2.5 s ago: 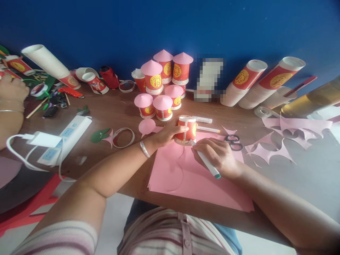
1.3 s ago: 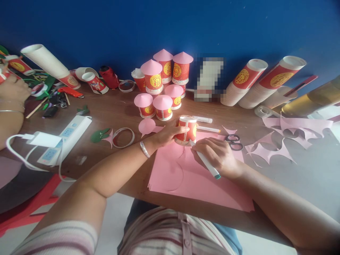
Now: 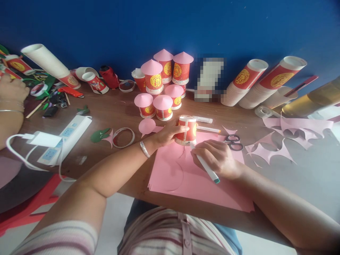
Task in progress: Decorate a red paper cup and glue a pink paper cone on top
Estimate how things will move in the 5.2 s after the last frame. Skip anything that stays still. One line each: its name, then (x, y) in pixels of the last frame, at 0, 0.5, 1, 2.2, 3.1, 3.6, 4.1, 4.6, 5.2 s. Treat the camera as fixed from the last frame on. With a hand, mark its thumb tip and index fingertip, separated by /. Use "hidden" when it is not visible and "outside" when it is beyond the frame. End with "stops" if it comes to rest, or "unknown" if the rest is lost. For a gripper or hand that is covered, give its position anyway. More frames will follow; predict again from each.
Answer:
white marker with green end: (206, 166) (207, 167) (205, 170) (207, 167) (206, 173) (205, 170) (203, 173) (209, 169) (209, 165)
right hand: (196, 151)/(194, 156) (198, 150)/(195, 156) (196, 152)/(194, 159) (195, 151)/(193, 157) (193, 157)/(192, 163) (193, 155)/(191, 161) (190, 160)/(187, 165) (195, 154)/(193, 160) (197, 149)/(194, 153)

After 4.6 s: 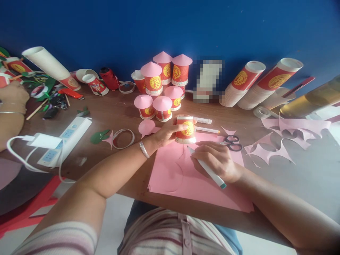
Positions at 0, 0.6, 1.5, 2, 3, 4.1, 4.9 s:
left hand: (190, 126)/(194, 125) (194, 129)/(189, 130) stops
right hand: (195, 155)/(192, 161) (196, 149)/(194, 154) (195, 152)/(194, 158) (196, 150)/(194, 155) stops

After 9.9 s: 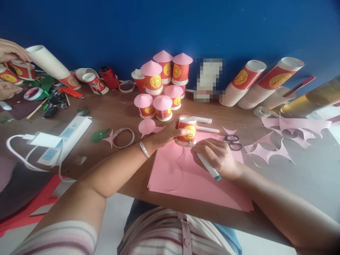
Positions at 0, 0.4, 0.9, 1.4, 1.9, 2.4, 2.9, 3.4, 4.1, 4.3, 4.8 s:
white marker with green end: (207, 164) (208, 166) (209, 163) (209, 161) (209, 163) (208, 162) (207, 170) (202, 173) (206, 170) (207, 169) (204, 170)
left hand: (193, 133)/(193, 127) (192, 132)/(192, 127) (193, 132)/(191, 126) (194, 132)/(193, 127) (193, 132)/(192, 127) (193, 132)/(193, 126) (190, 127)/(187, 128) (192, 128)/(187, 125) (193, 127)/(185, 128) (190, 127)/(185, 125) (192, 129)/(191, 126)
right hand: (196, 148)/(193, 153) (198, 149)/(194, 155) (199, 145)/(196, 150) (199, 145)/(195, 149) (199, 147)/(194, 151) (199, 146)/(194, 151) (196, 153)/(194, 160) (189, 158)/(189, 164) (196, 153)/(193, 159) (195, 152)/(193, 157) (192, 155)/(190, 160)

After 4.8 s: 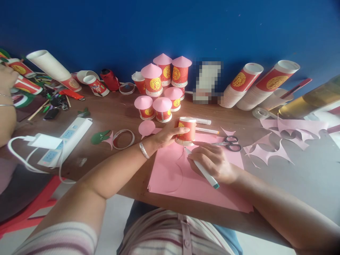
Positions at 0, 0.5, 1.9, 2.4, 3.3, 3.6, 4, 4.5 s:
white marker with green end: (203, 171) (207, 168) (206, 163) (206, 162) (207, 162) (206, 164) (206, 169) (204, 170)
right hand: (191, 156)/(190, 161) (195, 151)/(192, 156) (195, 148)/(193, 151) (196, 149)/(192, 152) (199, 147)/(193, 151) (197, 149)/(193, 152) (194, 152)/(192, 158) (194, 154)/(191, 159)

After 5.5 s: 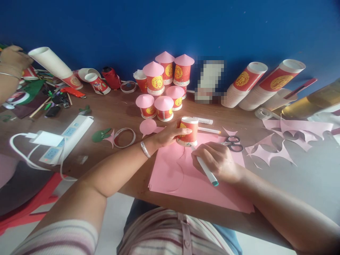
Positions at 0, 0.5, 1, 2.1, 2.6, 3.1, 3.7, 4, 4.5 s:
right hand: (198, 151)/(196, 159) (196, 157)/(195, 165) (194, 157)/(193, 165) (194, 155)/(192, 159) (192, 153)/(190, 157) (194, 150)/(192, 155) (193, 157)/(192, 163) (193, 157)/(192, 163) (191, 157)/(189, 163)

